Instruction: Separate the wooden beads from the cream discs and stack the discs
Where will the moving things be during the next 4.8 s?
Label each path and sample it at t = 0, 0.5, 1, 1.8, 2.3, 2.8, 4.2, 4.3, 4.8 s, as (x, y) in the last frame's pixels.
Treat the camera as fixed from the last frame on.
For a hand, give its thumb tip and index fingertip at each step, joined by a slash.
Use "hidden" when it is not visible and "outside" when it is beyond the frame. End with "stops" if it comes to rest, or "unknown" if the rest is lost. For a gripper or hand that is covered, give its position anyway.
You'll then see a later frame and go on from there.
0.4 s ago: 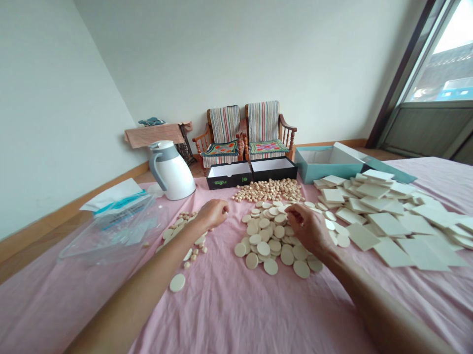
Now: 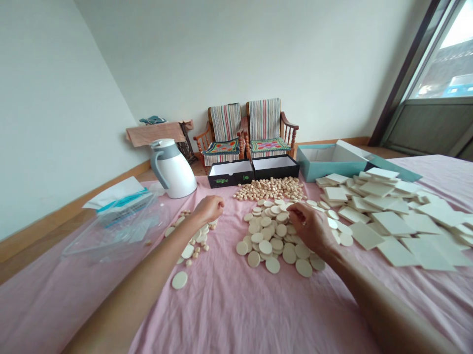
cream round disc: hidden hidden (212, 221) (235, 233) stops
cream round disc: hidden hidden hidden hidden hidden hidden (211, 217) (212, 217) (233, 218)
left hand: (220, 208)/(224, 208) (227, 204)/(231, 202) (212, 227)/(216, 221) (212, 212)/(216, 211) (226, 192)/(229, 189) (210, 212)/(215, 212) (208, 217)/(213, 217) (208, 219)/(214, 219) (221, 216)/(226, 209)

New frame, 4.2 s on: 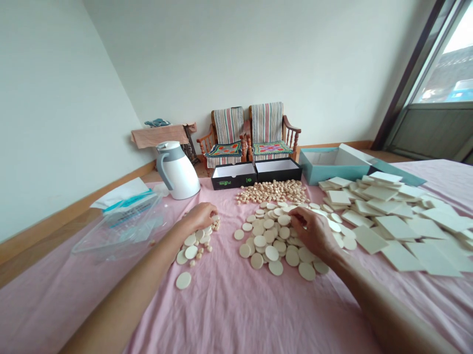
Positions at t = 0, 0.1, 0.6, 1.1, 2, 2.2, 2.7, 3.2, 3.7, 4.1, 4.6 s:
cream round disc: (215, 218) (216, 218) (237, 219) (251, 218) stops
small wooden bead: hidden hidden hidden (222, 226) (224, 221) (224, 225) (244, 190) hidden hidden hidden hidden
left hand: (212, 218)/(217, 218) (212, 220)/(217, 220) (225, 216)/(229, 211) (218, 221)/(222, 223) (223, 224)/(227, 223) (221, 226)/(225, 227) (240, 197)/(245, 194) (214, 229)/(221, 230) (238, 202)/(245, 199) (214, 211)/(215, 211) (224, 230)/(223, 221)

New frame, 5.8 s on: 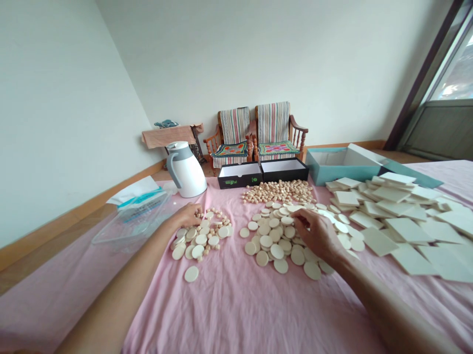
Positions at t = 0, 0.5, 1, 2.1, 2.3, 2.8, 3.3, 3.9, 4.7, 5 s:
left hand: (197, 222)/(200, 217) (203, 218)/(204, 214) (209, 217)/(210, 215) (225, 218)/(221, 222) (195, 221)/(197, 222) (173, 232)/(180, 232) (220, 222)/(223, 223) (210, 219)/(212, 222) (209, 219)/(210, 224) (206, 220)/(210, 220)
right hand: (298, 221)/(293, 221) (298, 220)/(293, 221) (298, 221)/(293, 221) (297, 222)/(293, 222) (297, 222)/(293, 221) (297, 222)/(293, 221) (292, 218)/(288, 218) (245, 216)/(241, 216) (250, 217)/(245, 219) (255, 196)/(251, 194)

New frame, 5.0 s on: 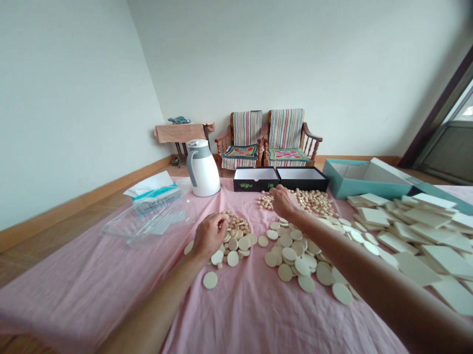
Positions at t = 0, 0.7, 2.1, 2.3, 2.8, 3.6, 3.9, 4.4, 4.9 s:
left hand: (225, 222)/(228, 222) (224, 223)/(228, 224) (224, 223)/(228, 224) (224, 224)/(227, 225) (221, 223)/(224, 224) (219, 222)/(222, 224) (221, 223)/(224, 225) (231, 226)/(235, 228) (233, 228)/(236, 231)
right hand: (275, 202)/(270, 199) (246, 221)/(243, 218) (257, 213)/(256, 209) (253, 212)/(255, 205) (237, 216)/(233, 215) (224, 215)/(224, 211) (244, 206)/(240, 204) (251, 216)/(240, 215) (260, 205)/(254, 203)

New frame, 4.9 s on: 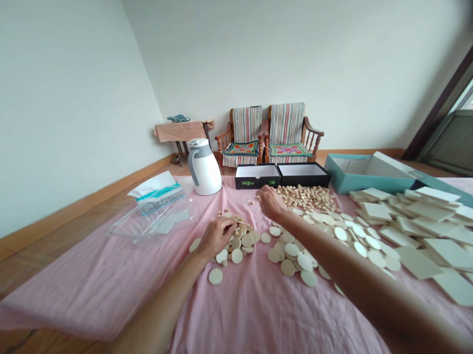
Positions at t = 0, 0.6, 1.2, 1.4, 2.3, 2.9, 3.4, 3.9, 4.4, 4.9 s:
small wooden bead: hidden hidden hidden hidden (213, 219) (218, 209) (249, 186) hidden hidden hidden
left hand: (236, 225)/(239, 228) (223, 212)/(230, 211) (242, 196)/(246, 197) (244, 204)/(249, 205) (231, 198)/(236, 198) (219, 212)/(222, 211) (246, 193)/(249, 190) (212, 220)/(217, 220) (240, 203)/(245, 202) (240, 211)/(242, 211)
right hand: (262, 202)/(256, 200) (306, 243)/(296, 234) (310, 242)/(298, 233) (310, 244)/(299, 234) (309, 248)/(297, 242) (308, 249)/(297, 245) (309, 248)/(297, 244) (306, 252)/(296, 249) stops

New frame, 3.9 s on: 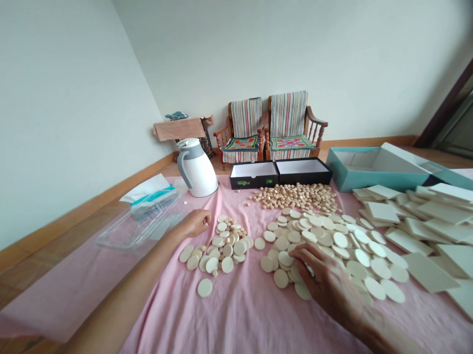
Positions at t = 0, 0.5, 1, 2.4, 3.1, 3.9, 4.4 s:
left hand: (205, 225)/(210, 225) (234, 206)/(239, 205) (234, 215)/(237, 215) (235, 212)/(240, 213) (241, 208)/(246, 207) (267, 222)/(269, 212) (242, 252)/(248, 239)
right hand: (301, 264)/(290, 261) (303, 261)/(291, 258) (301, 262)/(290, 262) (300, 264)/(295, 271) (301, 261)/(294, 266) (326, 238)/(317, 234) (321, 242)/(312, 239)

